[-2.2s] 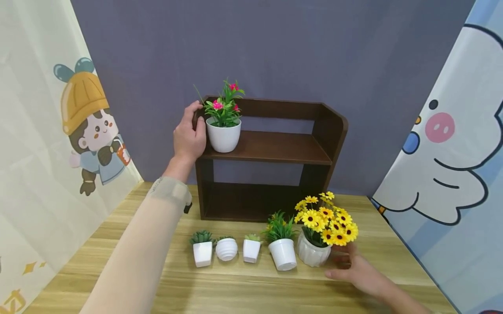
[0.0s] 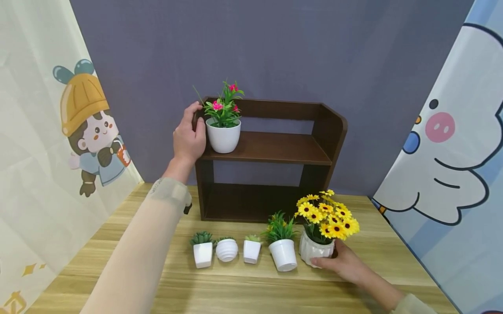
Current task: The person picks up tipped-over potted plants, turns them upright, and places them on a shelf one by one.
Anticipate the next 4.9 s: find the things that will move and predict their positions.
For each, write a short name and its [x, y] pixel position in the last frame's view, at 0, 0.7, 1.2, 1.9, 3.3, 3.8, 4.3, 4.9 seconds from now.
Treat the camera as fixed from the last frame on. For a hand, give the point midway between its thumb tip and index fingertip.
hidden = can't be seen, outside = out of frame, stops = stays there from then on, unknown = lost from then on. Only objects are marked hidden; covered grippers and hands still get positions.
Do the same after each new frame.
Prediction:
yellow sunflowers in ribbed white pot: [322, 230] [322, 220] [323, 208] [311, 183] [282, 126] [277, 126] [276, 126] [273, 122]
right hand: [322, 249] [323, 239] [324, 226] [311, 204] [279, 149] [276, 148] [273, 147] [270, 143]

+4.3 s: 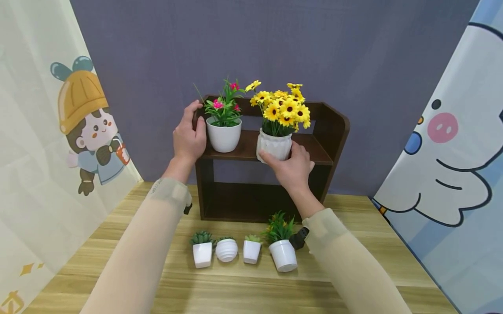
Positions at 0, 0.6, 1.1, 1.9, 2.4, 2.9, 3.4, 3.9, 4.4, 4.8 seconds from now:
yellow sunflowers in ribbed white pot: [277, 126] [275, 121] [273, 121] [272, 120] [271, 120] [269, 119] stops
right hand: [274, 146] [271, 143] [272, 141] [272, 142] [271, 141] [269, 141] [268, 141] [272, 143] [285, 158] [296, 193]

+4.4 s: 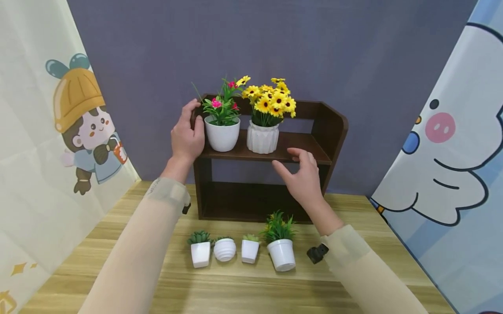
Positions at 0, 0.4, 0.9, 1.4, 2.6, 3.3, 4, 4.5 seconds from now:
right hand: [283, 157] [294, 192] [304, 224] [308, 243] [294, 257] [287, 253] [287, 252] [291, 251]

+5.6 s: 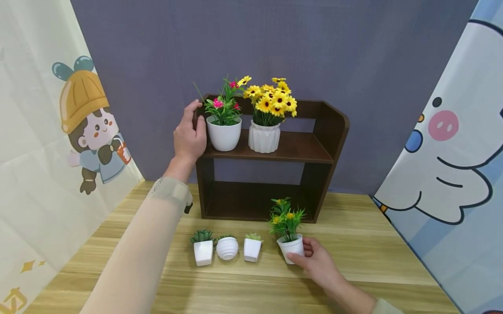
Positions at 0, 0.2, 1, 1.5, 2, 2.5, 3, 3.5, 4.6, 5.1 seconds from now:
leafy yellow-flowered plant in round white pot: [289, 232] [290, 232] [293, 229] [292, 228] [292, 227] [289, 228] [289, 227] [289, 227] [301, 212] [312, 189]
right hand: [296, 250] [296, 250] [299, 247] [297, 246] [295, 245] [293, 245] [292, 246] [291, 247] [301, 231] [311, 208]

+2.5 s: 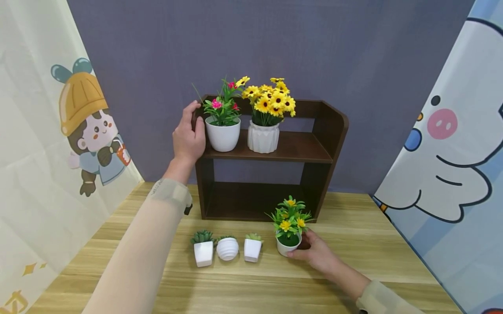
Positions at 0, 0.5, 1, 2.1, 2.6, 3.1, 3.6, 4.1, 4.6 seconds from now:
leafy yellow-flowered plant in round white pot: [289, 228] [289, 227] [289, 227] [301, 212] [311, 189] [319, 169] [324, 147] [321, 137] [319, 132]
right hand: [293, 245] [292, 246] [291, 247] [301, 231] [310, 208] [319, 189] [322, 169] [320, 158] [318, 152]

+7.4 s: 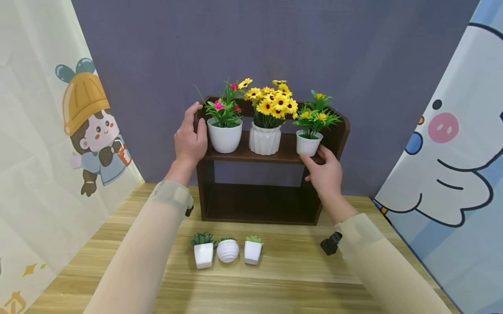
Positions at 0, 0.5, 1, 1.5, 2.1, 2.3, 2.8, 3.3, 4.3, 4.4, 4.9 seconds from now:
light green succulent in square white pot: [253, 249] [253, 249] [253, 249] [253, 249] [253, 249] [253, 249] [253, 249] [252, 248] [260, 245] stops
right hand: [314, 148] [318, 162] [301, 197] [291, 213] [275, 241] [270, 249] [257, 258] [255, 253] [265, 249] [265, 249] [262, 247]

